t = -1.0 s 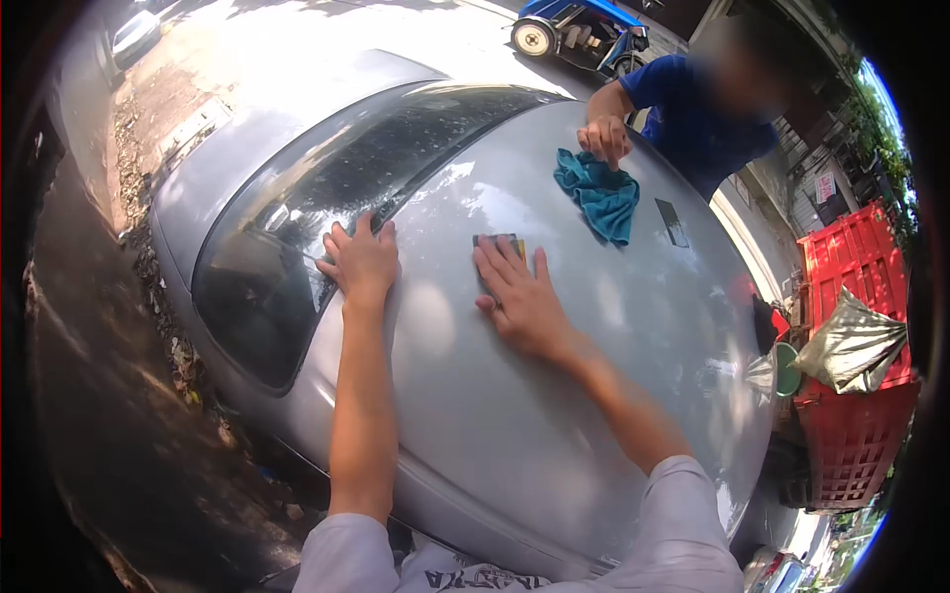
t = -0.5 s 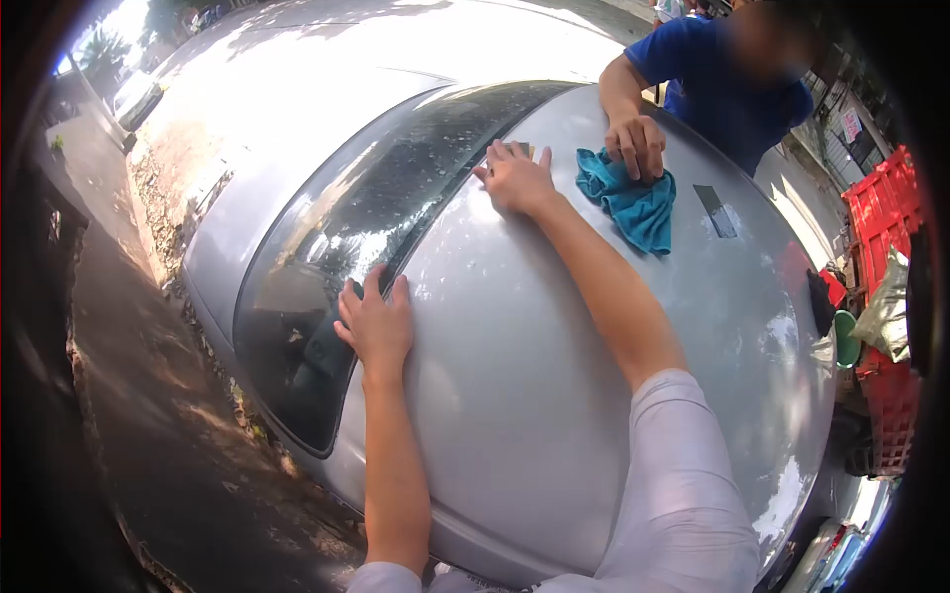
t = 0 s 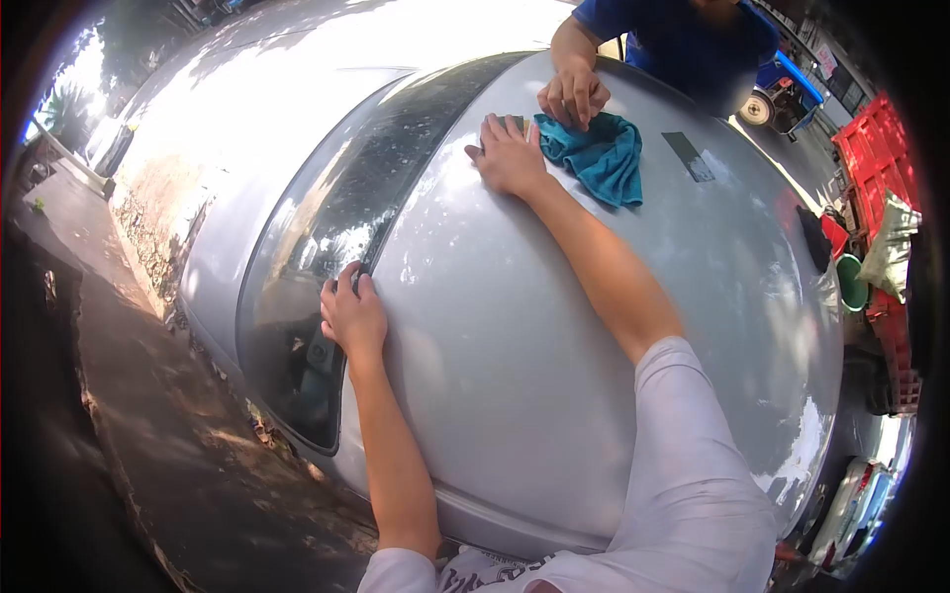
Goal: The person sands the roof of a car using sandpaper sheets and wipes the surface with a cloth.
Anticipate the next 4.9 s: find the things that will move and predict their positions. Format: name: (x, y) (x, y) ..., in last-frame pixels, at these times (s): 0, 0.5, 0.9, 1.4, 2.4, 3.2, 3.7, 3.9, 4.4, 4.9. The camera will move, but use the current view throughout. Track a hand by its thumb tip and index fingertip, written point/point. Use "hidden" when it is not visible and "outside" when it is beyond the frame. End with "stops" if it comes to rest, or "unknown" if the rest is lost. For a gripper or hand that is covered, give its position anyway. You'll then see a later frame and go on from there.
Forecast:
dark sandpaper sheet with yellow backing: (509, 129) (502, 228) (436, 292) (526, 312) hidden (597, 373) (630, 292) (639, 264) (655, 206) (577, 210)
left hand: (361, 280)/(353, 270) (331, 280)/(318, 272) (347, 272)/(331, 268) (353, 261)/(338, 257) (365, 258)/(352, 250) (534, 280)/(519, 244) (379, 251)/(366, 234) (390, 248)/(370, 234) (400, 243)/(379, 233) (410, 234)/(380, 226)
right hand: (457, 161)/(474, 131) (470, 279)/(483, 227) (418, 334)/(442, 280) (502, 367)/(539, 320) (773, 434)/(789, 422) (594, 444)/(611, 395) (802, 443)/(804, 447) (808, 411)/(806, 420) (646, 223)/(665, 199) (791, 397)/(800, 399)

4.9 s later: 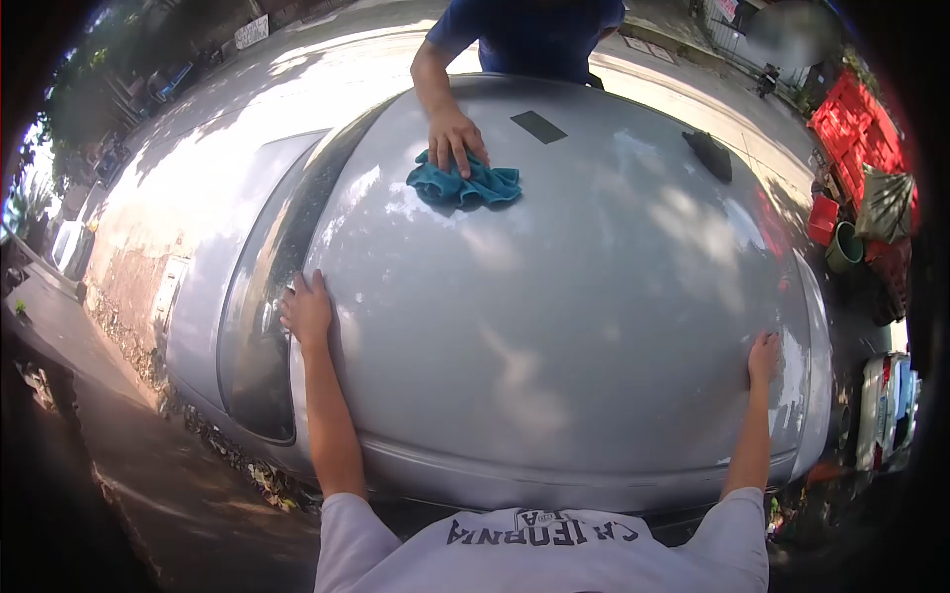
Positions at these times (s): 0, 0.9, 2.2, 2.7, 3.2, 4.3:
dark sandpaper sheet with yellow backing: (453, 214) (309, 275) (446, 403) (422, 403) (655, 377) (741, 422)
teal cloth: (465, 182) (465, 182) (465, 182) (465, 182) (465, 182) (675, 387)
left hand: (317, 274)/(296, 274) (232, 316)/(235, 313) (255, 305)/(258, 309) (282, 305)/(275, 306) (376, 243)/(361, 220) (669, 399)/(674, 364)
right hand: (756, 327)/(770, 326) (294, 318)/(292, 285) (510, 381)/(502, 337) (436, 416)/(415, 378) (680, 388)/(683, 355) (768, 405)/(768, 398)

